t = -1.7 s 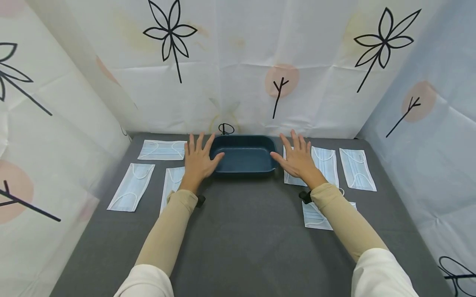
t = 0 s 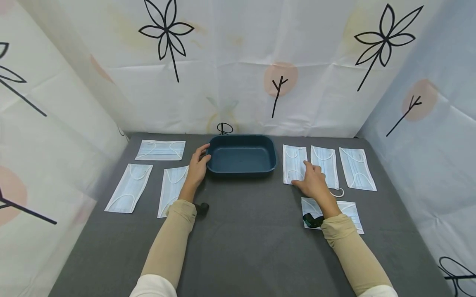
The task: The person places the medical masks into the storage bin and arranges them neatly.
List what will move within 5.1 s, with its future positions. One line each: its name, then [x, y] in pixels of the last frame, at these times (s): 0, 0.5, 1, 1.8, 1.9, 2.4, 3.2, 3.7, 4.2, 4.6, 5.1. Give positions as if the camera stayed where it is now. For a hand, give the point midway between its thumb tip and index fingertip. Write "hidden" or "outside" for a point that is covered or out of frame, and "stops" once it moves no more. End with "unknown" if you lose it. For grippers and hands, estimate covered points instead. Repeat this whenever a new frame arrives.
light blue medical mask: [295, 165] [295, 165] [294, 164] [300, 159] [301, 159] [307, 149] [301, 136] [284, 133] [267, 133] [258, 134] [245, 144]
right hand: [300, 171] [302, 173] [305, 173] [317, 162] [319, 160] [327, 150] [327, 135] [311, 127] [292, 124] [280, 125] [264, 131]

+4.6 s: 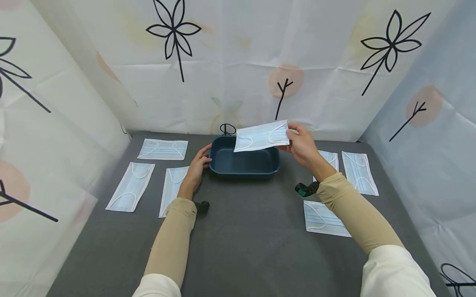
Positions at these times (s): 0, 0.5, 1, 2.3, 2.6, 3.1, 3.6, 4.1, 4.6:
light blue medical mask: [262, 136] [248, 145] [239, 150] [237, 158] stops
right hand: [285, 127] [268, 133] [255, 137] [250, 143] [247, 146] [244, 154] unknown

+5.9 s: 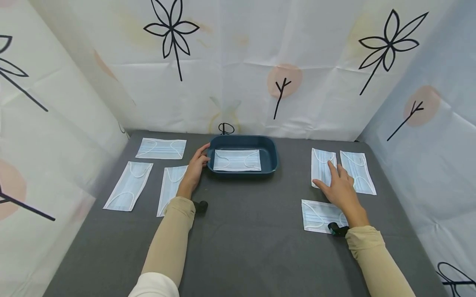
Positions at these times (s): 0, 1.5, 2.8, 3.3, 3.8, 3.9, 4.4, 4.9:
light blue medical mask: [324, 169] [322, 169] [322, 158] [318, 153] [308, 147] [305, 146] [290, 143] [273, 141]
right hand: [322, 171] [332, 181] [342, 167] [340, 160] [330, 151] [326, 150] [311, 143] [295, 138]

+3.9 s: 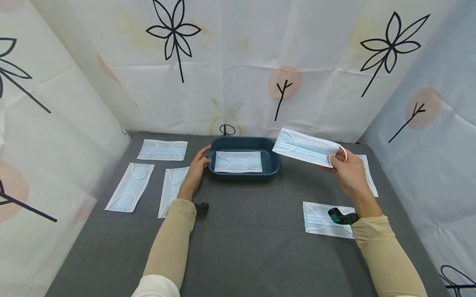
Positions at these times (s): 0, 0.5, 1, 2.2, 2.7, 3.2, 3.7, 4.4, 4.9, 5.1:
light blue medical mask: [306, 148] [291, 145] [275, 143] [243, 151] [236, 153] [235, 156] [237, 159] stops
right hand: [328, 152] [313, 145] [297, 139] [260, 143] [253, 146] [250, 148] [256, 146] [247, 147] [249, 146] unknown

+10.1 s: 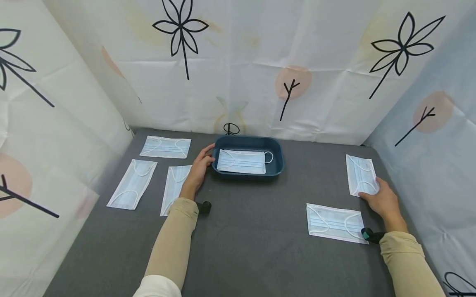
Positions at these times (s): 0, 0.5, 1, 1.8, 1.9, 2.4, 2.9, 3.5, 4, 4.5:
light blue medical mask: [362, 176] [363, 176] [362, 174] [356, 162] [352, 161] [341, 154] [329, 145] [306, 144] [290, 144] [274, 146]
right hand: [372, 187] [376, 189] [375, 188] [371, 173] [369, 171] [362, 163] [355, 152] [333, 145] [317, 143] [300, 141]

